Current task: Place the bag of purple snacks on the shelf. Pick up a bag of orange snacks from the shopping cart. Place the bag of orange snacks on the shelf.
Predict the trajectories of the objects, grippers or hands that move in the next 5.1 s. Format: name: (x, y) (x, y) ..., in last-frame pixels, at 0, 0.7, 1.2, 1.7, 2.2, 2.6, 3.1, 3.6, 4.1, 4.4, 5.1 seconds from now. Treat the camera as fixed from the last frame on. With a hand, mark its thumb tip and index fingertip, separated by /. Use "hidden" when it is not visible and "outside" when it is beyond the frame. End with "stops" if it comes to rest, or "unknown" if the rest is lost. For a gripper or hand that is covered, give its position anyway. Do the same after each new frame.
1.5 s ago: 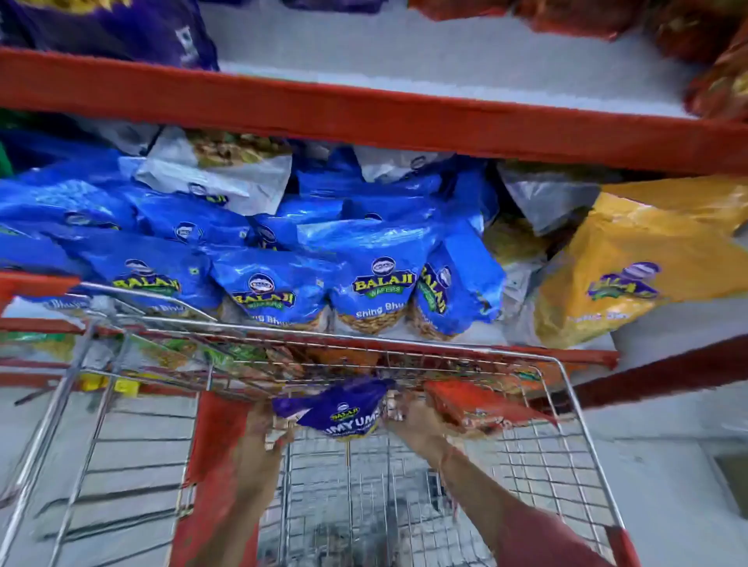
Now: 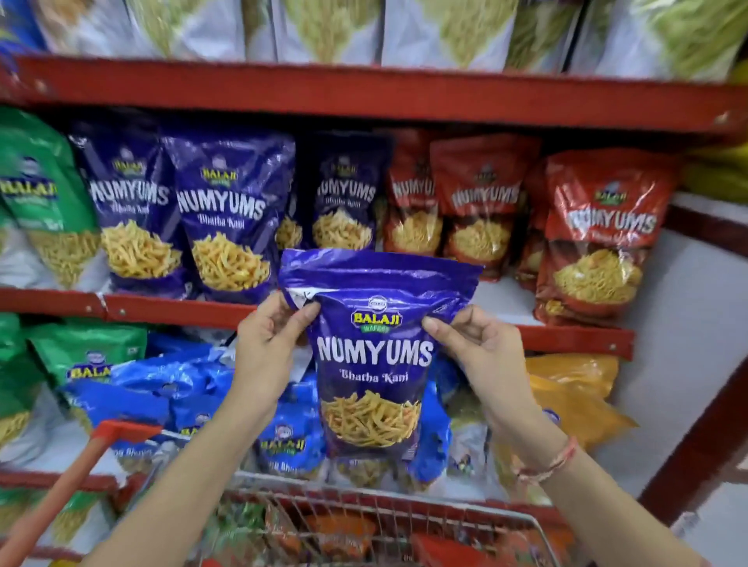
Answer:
purple Numyums snack bag: (374, 362) (402, 194) (366, 219) (358, 228) (349, 241) stops
orange Numyums snack bag: (453, 553) (453, 553) (453, 553) (453, 553) (453, 553) (453, 553) (453, 553) outside outside (470, 562) (503, 294)
left hand: (314, 304)/(321, 290) (354, 144)/(356, 146) (328, 166)/(323, 167) (294, 213)/(321, 220) (291, 238)/(313, 242) (280, 251)/(303, 259) (369, 438)/(377, 445) outside (424, 556)/(429, 555) (425, 524)/(425, 511) (448, 239)/(452, 243)
right hand: (425, 325)/(448, 336) (442, 155)/(461, 166) (398, 182)/(415, 189) (404, 219)/(388, 233) (399, 259)/(384, 267) (393, 272)/(383, 288) (453, 484)/(453, 471) outside outside outside (580, 270)/(571, 291)

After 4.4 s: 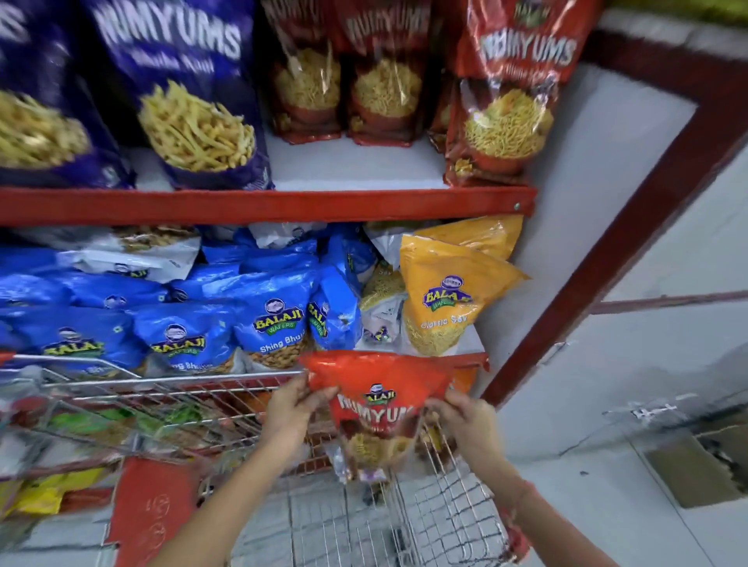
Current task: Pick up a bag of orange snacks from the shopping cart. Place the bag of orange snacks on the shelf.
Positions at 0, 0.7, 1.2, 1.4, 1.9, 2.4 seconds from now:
orange Numyums snack bag: (376, 412) (384, 105) (388, 46) (370, 41) (360, 46) (367, 50)
left hand: (334, 390)/(334, 379) (304, 52)/(313, 60) outside (322, 3)/(328, 12) (295, 29)/(297, 61) (300, 88)/(313, 101)
right hand: (429, 406)/(440, 422) (474, 92)/(466, 127) (440, 33)/(430, 53) (422, 33)/(411, 48) (409, 62)/(396, 81) (414, 93)/(408, 113)

